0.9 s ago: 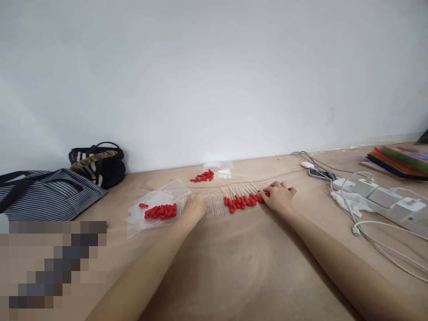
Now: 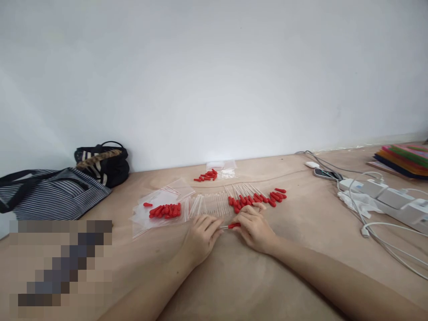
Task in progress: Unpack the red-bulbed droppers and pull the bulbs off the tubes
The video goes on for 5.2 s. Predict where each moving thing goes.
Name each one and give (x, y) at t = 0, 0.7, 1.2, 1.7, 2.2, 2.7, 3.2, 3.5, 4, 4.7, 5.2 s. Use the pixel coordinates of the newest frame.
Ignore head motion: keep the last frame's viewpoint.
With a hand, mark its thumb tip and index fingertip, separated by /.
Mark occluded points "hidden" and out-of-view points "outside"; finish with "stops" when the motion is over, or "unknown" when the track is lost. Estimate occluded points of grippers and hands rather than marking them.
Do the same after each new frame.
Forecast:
red dropper bulb: (234, 226) (231, 230) (232, 230) (245, 208) hidden hidden hidden hidden hidden hidden hidden
clear dropper tube: (221, 227) (222, 230) (225, 230) (209, 214) hidden hidden hidden hidden hidden hidden hidden
red dropper bulb: hidden hidden hidden hidden hidden hidden hidden (276, 194) (233, 227) (232, 232) (246, 209)
clear dropper tube: hidden hidden hidden hidden hidden hidden hidden hidden (223, 228) (223, 232) (211, 217)
left hand: (222, 230)/(224, 224) (217, 228)/(218, 236) (223, 230)/(221, 235) (206, 218)/(211, 217) (201, 202)/(204, 199) (204, 212)/(205, 209) (208, 224)/(210, 227) (208, 223)/(210, 225) (223, 227)/(223, 229) (220, 230)/(220, 236) (211, 218)/(214, 221)
right hand: (234, 225)/(232, 225) (234, 230)/(231, 232) (229, 231)/(230, 233) (245, 207)/(243, 206) (271, 189)/(276, 195) (269, 200)/(275, 205) (272, 201)/(272, 205) (272, 196)/(271, 199) (233, 228)/(232, 227) (232, 233)/(232, 237) (246, 206)/(246, 204)

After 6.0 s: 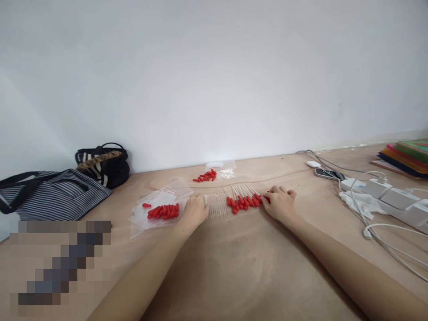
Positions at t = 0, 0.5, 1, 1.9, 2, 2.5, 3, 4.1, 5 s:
red dropper bulb: hidden (265, 199) (238, 209) (227, 231) (228, 231) (229, 233) (241, 212) hidden hidden
clear dropper tube: hidden hidden (224, 208) (219, 231) (219, 231) (220, 232) (217, 227) hidden hidden
left hand: (205, 204)/(204, 204) (208, 229)/(207, 234) (211, 227)/(213, 216) (217, 230)/(216, 236) (217, 230)/(217, 236) (217, 231)/(217, 238) (212, 227)/(213, 233) (212, 207)/(209, 206) (210, 227)/(212, 216)
right hand: (263, 196)/(264, 200) (265, 199)/(264, 200) (246, 210)/(243, 210) (226, 232)/(227, 232) (227, 232)/(228, 233) (230, 232)/(230, 235) (242, 212)/(242, 213) (251, 198)/(256, 202) (247, 209)/(241, 207)

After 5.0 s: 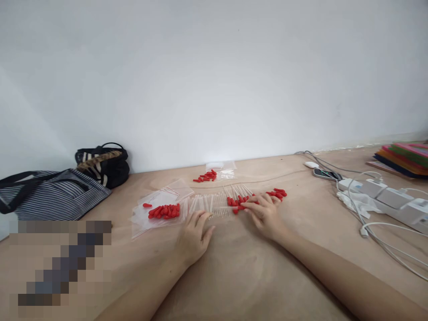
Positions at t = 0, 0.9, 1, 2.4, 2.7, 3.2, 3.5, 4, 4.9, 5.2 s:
red dropper bulb: (241, 208) (229, 232) (229, 233) hidden hidden hidden hidden hidden hidden hidden
clear dropper tube: (228, 208) (221, 233) (221, 233) hidden hidden hidden hidden hidden hidden hidden
red dropper bulb: hidden hidden hidden hidden hidden hidden hidden (255, 202) (229, 228) (228, 231)
left hand: (212, 226)/(214, 216) (217, 231)/(218, 239) (216, 231)/(218, 239) (215, 202)/(217, 196) (214, 225)/(216, 223) (212, 231)/(214, 234) (212, 231)/(213, 235) (212, 231)/(214, 235) (219, 229)/(220, 230) (220, 230)/(218, 236)
right hand: (248, 208)/(242, 207) (229, 233)/(229, 235) (230, 233)/(229, 236) (255, 198)/(259, 201) (250, 201)/(253, 202) (252, 198)/(254, 205) (251, 200)/(252, 203) (254, 202)/(255, 208) (230, 231)/(227, 225) (227, 232)/(227, 232)

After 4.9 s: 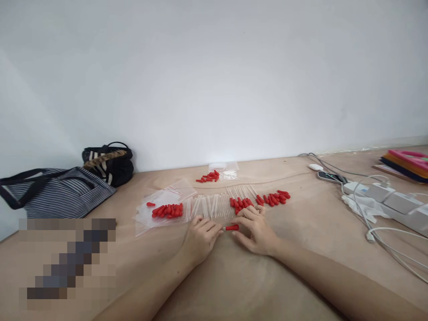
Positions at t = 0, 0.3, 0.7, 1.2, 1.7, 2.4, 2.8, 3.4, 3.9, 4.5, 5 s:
red dropper bulb: (232, 228) (231, 232) (232, 233) (259, 202) hidden hidden hidden hidden hidden hidden hidden
clear dropper tube: (221, 229) (223, 232) (223, 233) (207, 213) hidden hidden hidden hidden hidden hidden hidden
left hand: (222, 229)/(223, 230) (223, 231)/(221, 236) (222, 231)/(221, 238) (204, 217)/(210, 217) (198, 204)/(200, 201) (216, 242)/(220, 239) (216, 240)/(219, 242) (216, 240)/(219, 242) (225, 230)/(229, 225) (224, 230)/(224, 238) (225, 231)/(224, 238)
right hand: (233, 232)/(230, 225) (230, 232)/(230, 232) (233, 234)/(232, 236) (258, 202)/(256, 202) (269, 194)/(271, 197) (264, 195)/(265, 197) (262, 196)/(264, 200) (266, 193)/(266, 199) (241, 222)/(239, 227) (234, 232)/(232, 233) (238, 233)/(236, 239)

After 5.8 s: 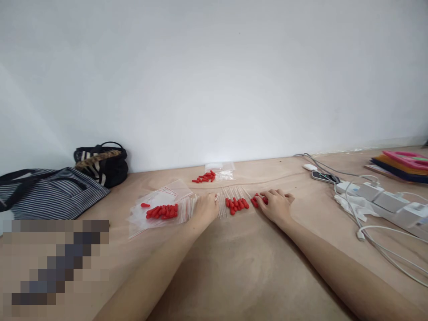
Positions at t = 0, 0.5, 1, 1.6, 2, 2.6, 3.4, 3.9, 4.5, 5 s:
red dropper bulb: (254, 202) (255, 202) (241, 213) (226, 231) (227, 234) (228, 233) hidden hidden hidden hidden
clear dropper tube: (247, 193) (248, 194) (225, 213) (220, 231) (220, 233) (219, 233) (199, 208) (190, 201) hidden hidden
left hand: (214, 201)/(217, 199) (214, 201)/(216, 200) (209, 227)/(215, 217) (220, 230)/(219, 235) (218, 231)/(216, 237) (218, 231)/(216, 238) (198, 213)/(203, 209) (188, 206)/(190, 203) (199, 232)/(200, 233) (204, 233)/(205, 238)
right hand: (258, 196)/(259, 197) (252, 201)/(257, 205) (243, 214)/(243, 215) (226, 234)/(225, 233) (226, 236)/(228, 235) (230, 233)/(229, 236) (256, 198)/(262, 199) (255, 199)/(258, 201) (250, 201)/(252, 206) (245, 203)/(246, 207)

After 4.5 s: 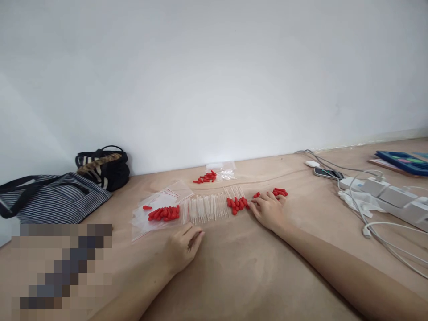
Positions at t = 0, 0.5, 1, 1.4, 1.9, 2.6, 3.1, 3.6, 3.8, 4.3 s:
red dropper bulb: hidden hidden hidden (223, 224) (223, 230) (225, 232) (198, 218) (163, 210) (161, 212) hidden
clear dropper tube: hidden hidden hidden (229, 230) (233, 229) (232, 231) (236, 214) (221, 197) hidden hidden
left hand: (201, 233)/(202, 235) (207, 234)/(207, 239) (215, 231)/(216, 234) (223, 222)/(227, 230) (224, 231)/(225, 234) (221, 231)/(221, 242) (199, 217)/(201, 219) (165, 210)/(165, 208) (169, 210)/(165, 210) (166, 207)/(164, 207)
right hand: (252, 201)/(254, 205) (247, 202)/(248, 206) (249, 199)/(251, 206) (229, 231)/(227, 233) (233, 224)/(231, 226) (236, 227)/(235, 232) (241, 213)/(239, 215) (222, 197)/(222, 196) (220, 199)/(221, 197) (248, 200)/(248, 201)

